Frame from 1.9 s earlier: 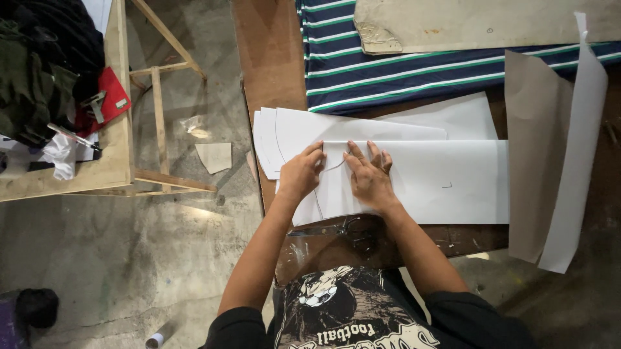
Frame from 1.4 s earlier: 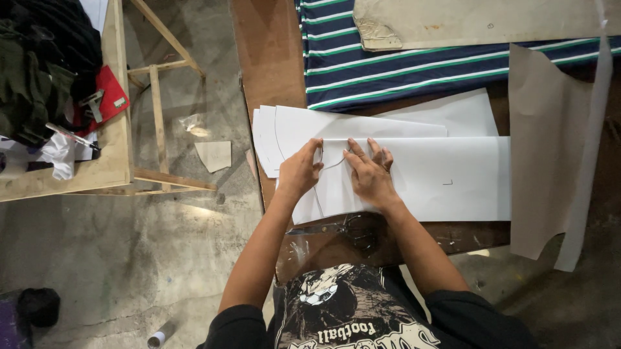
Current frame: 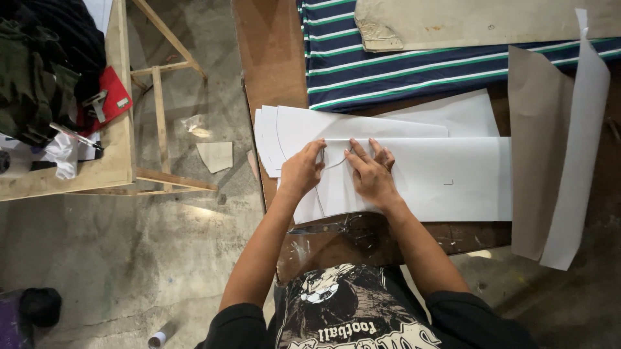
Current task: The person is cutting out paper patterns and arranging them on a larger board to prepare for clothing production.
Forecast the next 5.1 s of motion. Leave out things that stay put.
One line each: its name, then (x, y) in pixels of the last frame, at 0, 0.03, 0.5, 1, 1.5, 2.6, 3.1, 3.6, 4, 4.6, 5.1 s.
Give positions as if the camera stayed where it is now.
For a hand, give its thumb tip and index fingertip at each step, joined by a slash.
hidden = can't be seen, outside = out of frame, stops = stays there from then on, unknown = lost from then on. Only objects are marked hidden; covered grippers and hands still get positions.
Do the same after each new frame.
white paper shirt body pattern: (412, 180) (412, 180) (412, 180) (413, 180) (415, 180) (413, 179) (413, 178) (401, 182) (398, 183) (372, 149) (341, 182)
small white paper neckline piece: (335, 152) (335, 152) (335, 151) (337, 151) (340, 152) (341, 149) (341, 148) (343, 149) (328, 139) (346, 182) (307, 144)
left hand: (322, 166)/(323, 146) (322, 166)/(323, 146) (322, 165)/(326, 148) (317, 163)/(325, 148) (327, 155)/(336, 143) (324, 152)/(337, 141) (325, 150)/(335, 139) (317, 161)/(334, 140) (315, 145)/(319, 132) (342, 160)/(338, 156) (284, 139)/(296, 125)
right hand: (357, 168)/(346, 154) (357, 168)/(346, 154) (357, 167)/(346, 153) (356, 168)/(346, 153) (355, 168)/(346, 155) (355, 167)/(354, 165) (365, 156)/(367, 133) (366, 155)/(371, 139) (366, 142)/(376, 127) (397, 138)/(430, 139) (380, 203)/(355, 158)

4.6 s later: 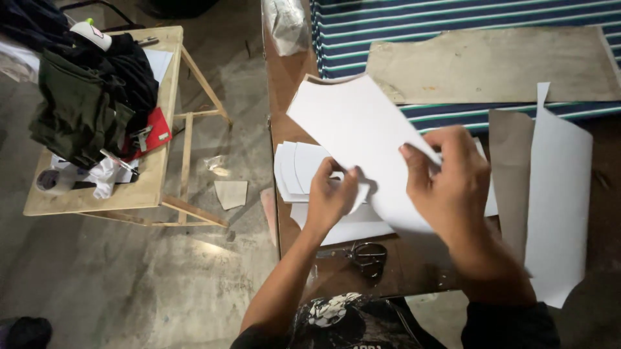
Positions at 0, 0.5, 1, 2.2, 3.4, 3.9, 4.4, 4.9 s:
white paper shirt body pattern: (383, 160) (353, 192) (388, 160) (376, 192) (367, 211) (402, 191) stops
small white paper neckline piece: (357, 192) (330, 158) (304, 127) (375, 178) (391, 216) (435, 202) (430, 207) (407, 215)
black tailor scissors: (356, 255) (356, 255) hidden hidden hidden hidden (235, 215) (305, 112)
left hand: (357, 172)/(353, 171) (315, 145)/(325, 138) (300, 93)/(291, 106) (396, 186)/(384, 156) (345, 221)/(344, 200) (314, 266)/(318, 251) (223, 236)/(223, 236) (303, 131)/(298, 136)
right hand: (404, 143)/(427, 145) (384, 212)/(365, 180) (468, 182)/(474, 192) (383, 193)/(374, 176) (396, 212)/(407, 201) (442, 201)/(454, 192) (434, 205)/(444, 194) (413, 213)/(420, 197)

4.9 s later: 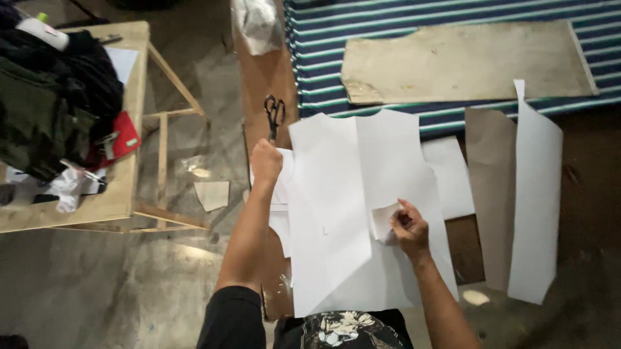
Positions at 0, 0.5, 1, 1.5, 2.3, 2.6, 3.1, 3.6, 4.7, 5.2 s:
white paper shirt body pattern: (367, 213) (367, 213) (358, 198) (354, 231) stops
small white paper neckline piece: (385, 220) (384, 222) (381, 215) (372, 211) (366, 205) (361, 190) (349, 151) stops
black tailor scissors: (274, 121) (266, 131) (261, 127) stops
left hand: (273, 141)/(268, 146) (267, 144)/(263, 148) (363, 173)/(350, 144) (357, 195)/(355, 177) (365, 214)/(369, 187) (362, 195)/(349, 168) (342, 155)/(336, 145) (348, 163)/(345, 146) (350, 161)/(351, 144) (351, 162)/(351, 145)
right hand: (392, 217)/(398, 200) (391, 219)/(395, 209) (390, 211)/(393, 201) (381, 206)/(387, 198) (358, 216)/(368, 199) (368, 199)/(373, 185) (356, 155)/(363, 144) (356, 156)/(353, 145) stops

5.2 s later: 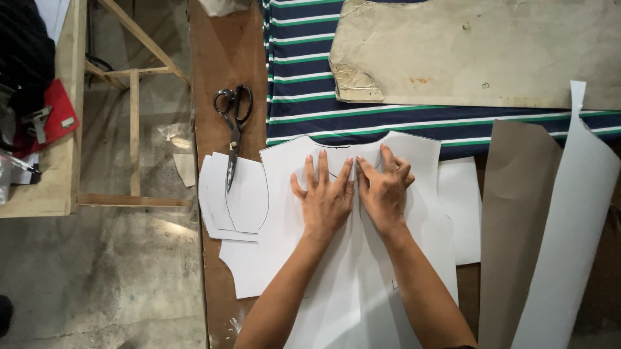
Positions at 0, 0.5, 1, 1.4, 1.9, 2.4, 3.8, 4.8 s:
left hand: (351, 183)/(351, 160) (350, 182)/(350, 159) (350, 182)/(351, 159) (349, 181)/(350, 158) (337, 167)/(336, 150) (335, 165)/(340, 150) (341, 167)/(343, 148) (343, 166)/(344, 146)
right hand: (358, 171)/(358, 160) (356, 170)/(356, 159) (357, 170)/(357, 159) (358, 169)/(358, 158) (363, 163)/(366, 148) (361, 163)/(368, 141) stops

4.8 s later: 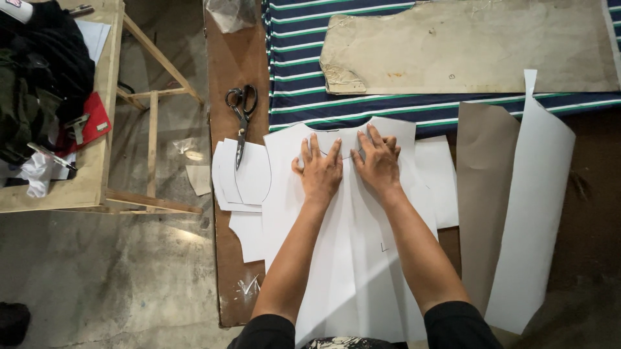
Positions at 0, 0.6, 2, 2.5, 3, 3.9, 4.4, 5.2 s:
small white paper neckline piece: (346, 143) (347, 141) (345, 131) (345, 139) (317, 157) stops
worn beige cardboard body template: (468, 48) (468, 48) (468, 48) (468, 48) (468, 48) (477, 56) (508, 65) (522, 77)
small beige cardboard neckline template: (343, 80) (343, 80) (361, 58) hidden hidden (596, 85) outside outside
left hand: (339, 158)/(339, 140) (338, 156)/(336, 139) (339, 147)/(340, 130) (336, 145)/(334, 131) (419, 196)/(418, 176) (563, 234)/(566, 216) (594, 220)/(585, 217) (587, 202)/(575, 195)
right hand: (353, 154)/(360, 134) (353, 153)/(360, 136) (368, 73)/(376, 64) unknown

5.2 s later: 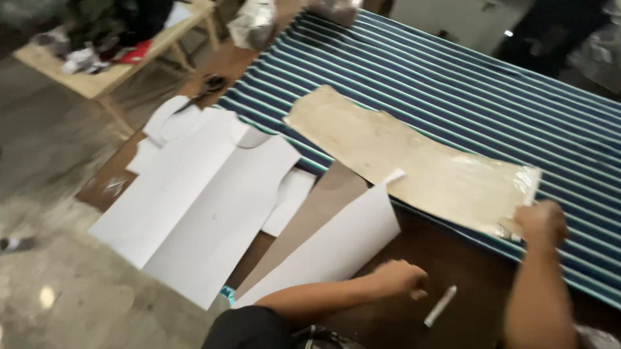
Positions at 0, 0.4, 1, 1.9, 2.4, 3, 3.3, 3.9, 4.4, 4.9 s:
worn beige cardboard body template: (412, 163) (460, 133) (548, 80) (458, 253) (410, 234) stops
small beige cardboard neckline template: (514, 225) hidden hidden hidden outside (435, 307) (429, 304) (428, 320) (436, 301) (485, 146)
left hand: (423, 295)/(420, 289) (469, 216)/(503, 230) (562, 184)/(612, 208) (400, 227)/(375, 193) (399, 298)/(408, 267) (431, 315)/(424, 314) (427, 313)/(404, 313) (425, 330)/(435, 302) (424, 295)/(411, 280) (475, 146)/(467, 118)

